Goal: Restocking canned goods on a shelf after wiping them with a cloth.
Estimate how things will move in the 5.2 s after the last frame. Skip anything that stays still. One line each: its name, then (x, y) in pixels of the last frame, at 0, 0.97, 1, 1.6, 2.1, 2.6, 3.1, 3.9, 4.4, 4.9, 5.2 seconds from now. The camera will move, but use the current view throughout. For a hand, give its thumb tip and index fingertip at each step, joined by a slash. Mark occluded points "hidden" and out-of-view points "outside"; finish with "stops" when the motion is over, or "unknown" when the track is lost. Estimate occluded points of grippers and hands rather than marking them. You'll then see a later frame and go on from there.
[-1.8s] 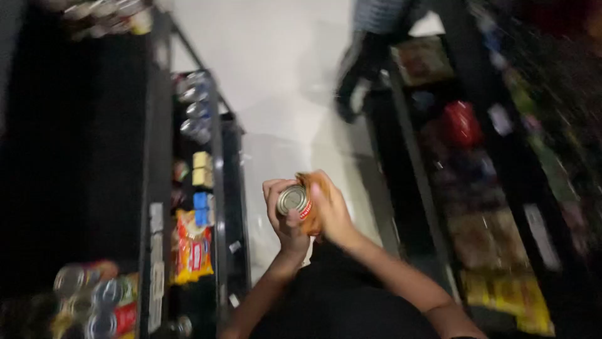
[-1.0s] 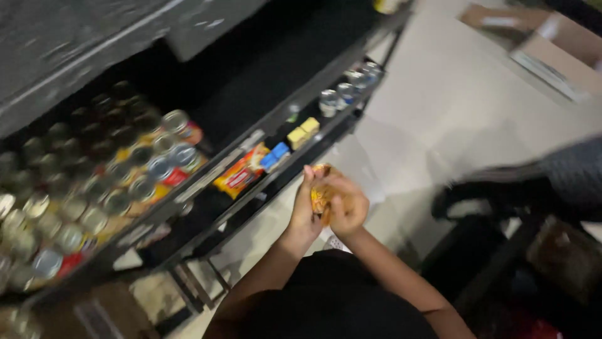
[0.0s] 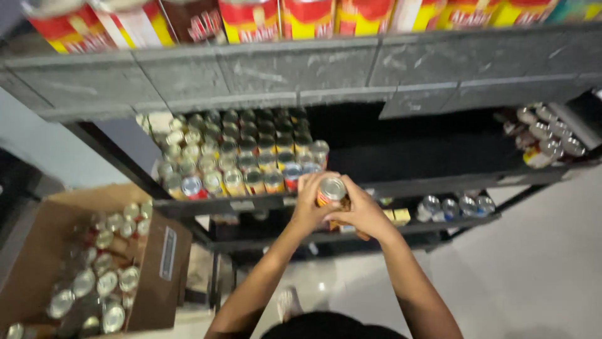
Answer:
orange-brown cloth: (342, 209) hidden hidden (314, 198) (262, 274) (159, 277) (142, 265) (79, 281) (118, 257) (232, 257) (284, 247)
orange and yellow labeled can: (331, 192) hidden hidden (324, 152) stops
orange and yellow labeled can: hidden hidden hidden hidden hidden (101, 297) (116, 296) (139, 296) (130, 284) (222, 248) (259, 234)
left hand: (341, 204)/(334, 176) (340, 163)/(328, 149) (340, 164)/(327, 148) (313, 215)/(304, 196) (224, 288)/(220, 283) (99, 336)/(81, 331) (147, 295)/(137, 261) (147, 283)/(157, 272) (151, 284)/(154, 261) (209, 233)/(242, 230) (246, 228)/(277, 234)
right hand: (326, 218)/(333, 186) (328, 167)/(334, 154) (328, 165)/(334, 152) (319, 189)/(319, 181) (254, 269)/(252, 253) (153, 271)/(157, 256) (140, 259)/(144, 247) (76, 270)/(88, 275) (112, 263)/(118, 268) (229, 261)/(234, 250) (271, 268)/(255, 263)

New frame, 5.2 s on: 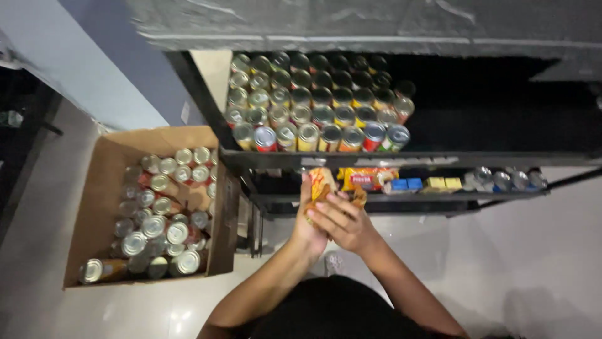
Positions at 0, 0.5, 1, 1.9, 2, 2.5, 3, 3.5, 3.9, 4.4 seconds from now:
orange-brown cloth: (339, 202) (396, 211) (410, 207) (386, 146) (384, 142) (377, 122) (374, 112) (372, 130) hidden hidden
orange and yellow labeled can: (320, 186) (375, 206) (377, 190) (425, 135) (427, 117) hidden hidden hidden (377, 94) (375, 89)
left hand: (299, 179)/(332, 188) (366, 197)/(372, 189) (335, 182)/(352, 162) (422, 152)/(413, 114) (415, 136)/(405, 94) (379, 126)/(382, 112) (369, 131)/(376, 101) (370, 128)/(369, 97) (376, 124)/(373, 103) (377, 127)/(373, 104)
right hand: (322, 223)/(308, 216) (395, 211)/(402, 179) (419, 201)/(399, 191) (390, 153)/(394, 128) (393, 128)/(404, 106) (369, 124)/(368, 110) (365, 81)/(367, 79) (358, 138)/(360, 124) (360, 103)/(364, 97) (357, 93)/(363, 80)

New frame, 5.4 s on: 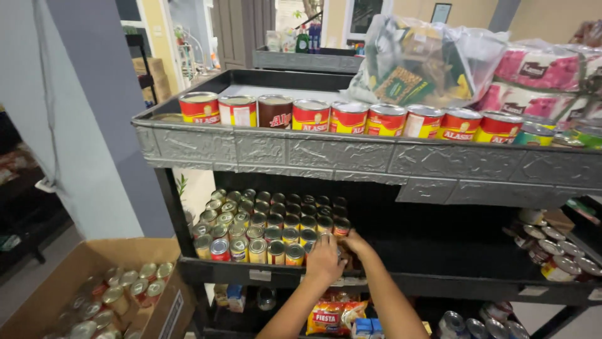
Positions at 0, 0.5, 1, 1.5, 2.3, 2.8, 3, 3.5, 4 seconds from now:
orange-brown cloth: (344, 254) (355, 258) (354, 260) (355, 267) outside (160, 324) (169, 324) outside outside
left hand: (346, 262)/(330, 234) (329, 260)/(324, 241) (331, 261)/(325, 240) (328, 263)/(325, 251) outside outside outside outside outside
right hand: (333, 236)/(333, 226) (342, 234)/(347, 232) (339, 233)/(340, 222) (356, 243)/(359, 240) (178, 326)/(181, 318) (154, 314)/(162, 303) (164, 314)/(169, 307) (61, 337)/outside outside

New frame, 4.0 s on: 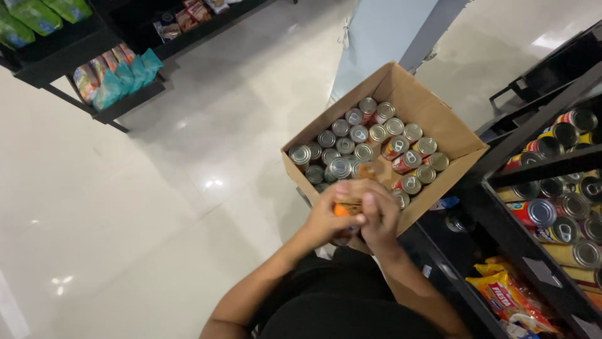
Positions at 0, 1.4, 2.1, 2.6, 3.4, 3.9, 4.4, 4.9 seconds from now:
orange-brown cloth: (357, 196) (373, 200) (490, 264) outside outside outside outside outside
orange can with blue logo: (345, 217) hidden (445, 283) outside outside outside outside outside
left hand: (364, 219)/(358, 194) (356, 190)/(368, 188) (464, 263)/(448, 256) outside outside outside outside outside
right hand: (368, 193)/(350, 195) (359, 209)/(365, 178) (514, 265)/(493, 270) outside outside outside outside outside

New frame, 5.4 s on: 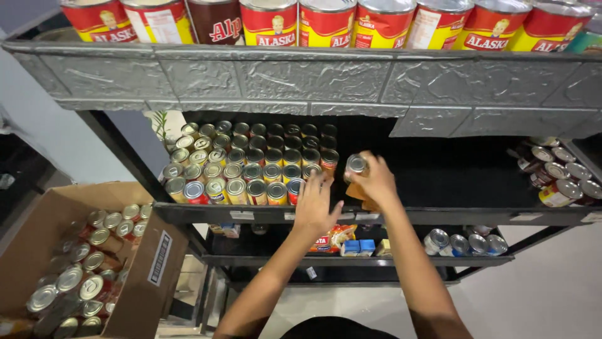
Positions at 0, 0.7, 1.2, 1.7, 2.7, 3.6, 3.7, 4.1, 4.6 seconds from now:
orange-brown cloth: (359, 193) (344, 188) (272, 220) (169, 270) (110, 271) (223, 258) (242, 243) (298, 255) (315, 278)
orange can with blue logo: (356, 168) (334, 166) hidden hidden hidden (368, 179) stops
red Hunt's can: hidden hidden hidden (112, 298) (125, 290) (209, 283) (225, 283) (279, 289) (299, 260)
left hand: (340, 204)/(330, 176) (341, 198)/(335, 172) (265, 234)/(258, 223) (128, 315)/(117, 308) (142, 302)/(120, 278) (215, 287)/(208, 262) (224, 284)/(229, 260) (256, 274)/(288, 274) (278, 254)/(309, 257)
right hand: (348, 174)/(362, 155) (341, 179)/(345, 167) (271, 219)/(274, 206) (162, 262)/(166, 248) (102, 276)/(116, 270) (238, 240)/(231, 252) (256, 228)/(247, 237) (308, 240)/(306, 254) (317, 299)/(304, 293)

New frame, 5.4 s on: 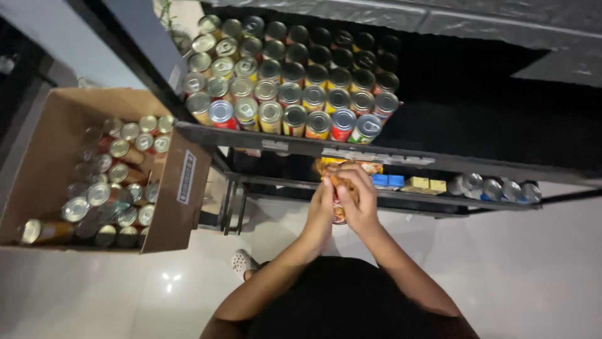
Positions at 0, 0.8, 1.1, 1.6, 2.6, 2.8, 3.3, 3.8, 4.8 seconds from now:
orange-brown cloth: (337, 177) (381, 170) (391, 160) hidden hidden hidden (314, 115) (56, 192) (30, 175)
red Hunt's can: (339, 207) (378, 200) (362, 195) (355, 173) (360, 98) (354, 103) (376, 114) hidden hidden
left hand: (325, 179)/(343, 175) (396, 220)/(373, 172) (380, 198)/(359, 178) (371, 192)/(350, 153) (358, 119)/(346, 85) (347, 121)/(349, 94) (297, 113)/(290, 102) (149, 188)/(142, 185) (92, 223)/(87, 211)
right hand: (338, 184)/(337, 177) (411, 164)/(401, 158) (387, 179)/(382, 179) (382, 173)/(362, 162) (354, 107)/(365, 94) (352, 115)/(353, 98) (318, 90)/(312, 104) (90, 296)/(69, 261) (11, 170)/(20, 168)

